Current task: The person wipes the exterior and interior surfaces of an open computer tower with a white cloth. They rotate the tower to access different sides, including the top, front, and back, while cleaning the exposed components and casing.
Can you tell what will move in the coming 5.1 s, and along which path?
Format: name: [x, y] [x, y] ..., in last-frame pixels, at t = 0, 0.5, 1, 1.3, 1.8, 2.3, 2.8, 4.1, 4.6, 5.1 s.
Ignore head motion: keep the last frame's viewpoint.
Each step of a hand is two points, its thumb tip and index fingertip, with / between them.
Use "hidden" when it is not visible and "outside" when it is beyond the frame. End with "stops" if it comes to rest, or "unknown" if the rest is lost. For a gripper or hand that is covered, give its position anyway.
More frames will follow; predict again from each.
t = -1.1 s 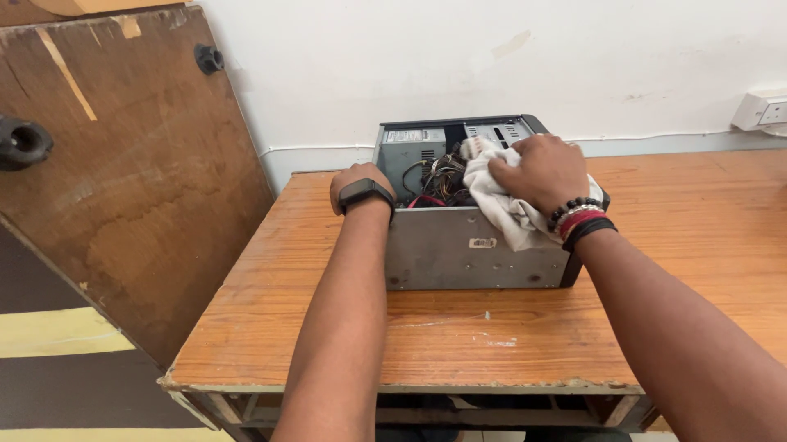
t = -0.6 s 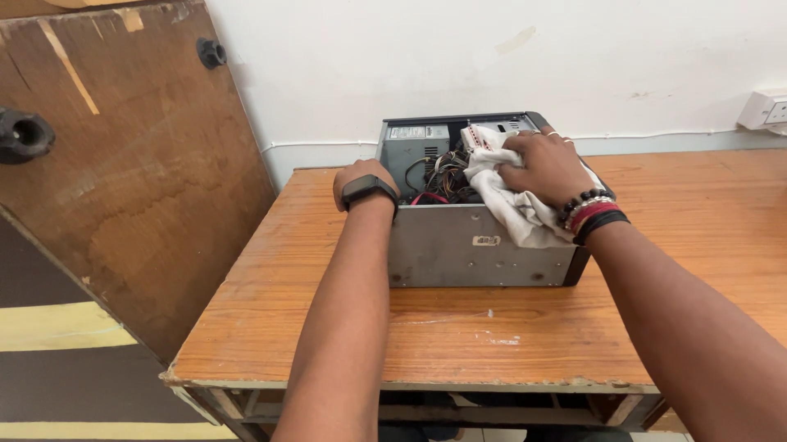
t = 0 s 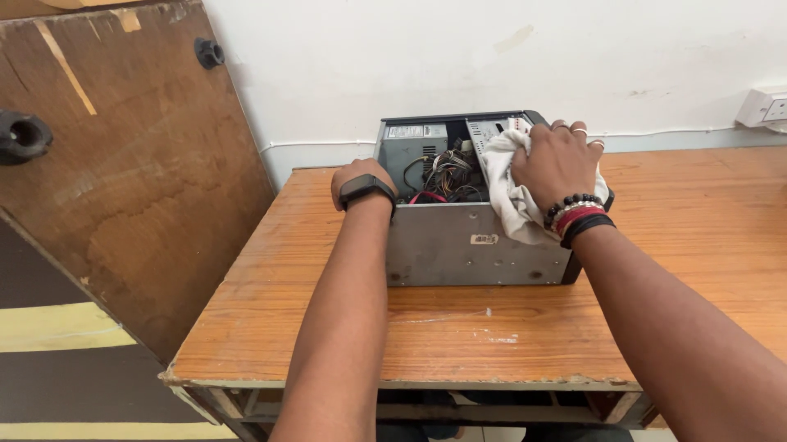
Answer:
white cloth with red stitching: [529, 184] [516, 193] [525, 189] [526, 187] [511, 195] [524, 188] [513, 195] [517, 194] [447, 235] [447, 275]
right hand: [519, 154]/[534, 159] [494, 173]/[500, 156] [509, 151]/[530, 164] [518, 154]/[538, 153] [485, 178]/[497, 165] [501, 151]/[531, 160] [484, 174]/[502, 161] [486, 173]/[510, 163] [410, 248]/[426, 222] [418, 303]/[397, 289]

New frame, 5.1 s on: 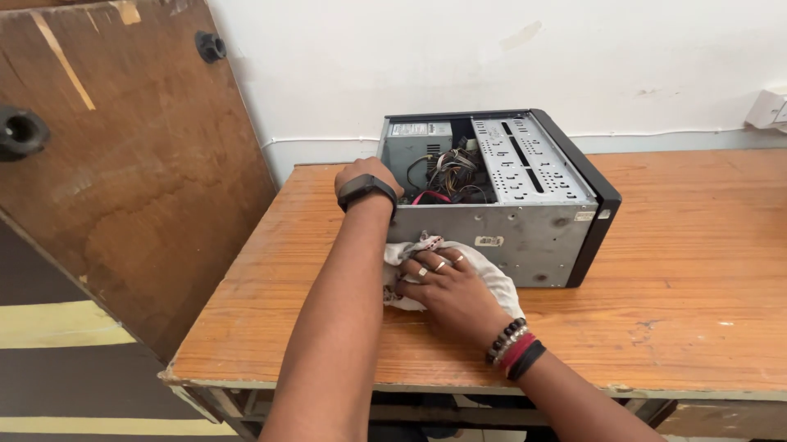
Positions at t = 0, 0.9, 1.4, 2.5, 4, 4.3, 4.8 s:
open gray computer tower: [488, 201] [488, 201] [488, 201] [469, 199] [476, 191] [477, 187] [466, 190]
white cloth with red stitching: [451, 275] [565, 231] [439, 238] [549, 228] [575, 249] [581, 243] [624, 234]
left hand: [394, 190]/[376, 182] [399, 185]/[377, 182] [390, 177]/[377, 179] [398, 182]/[370, 174] [407, 183]/[381, 169] [422, 207]/[383, 183] [397, 160]/[382, 167]
right hand: [422, 303]/[401, 289] [555, 237]/[585, 211] [414, 240]/[411, 199] [526, 230]/[558, 184] [563, 250]/[604, 201] [569, 235]/[596, 205] [617, 240]/[667, 211]

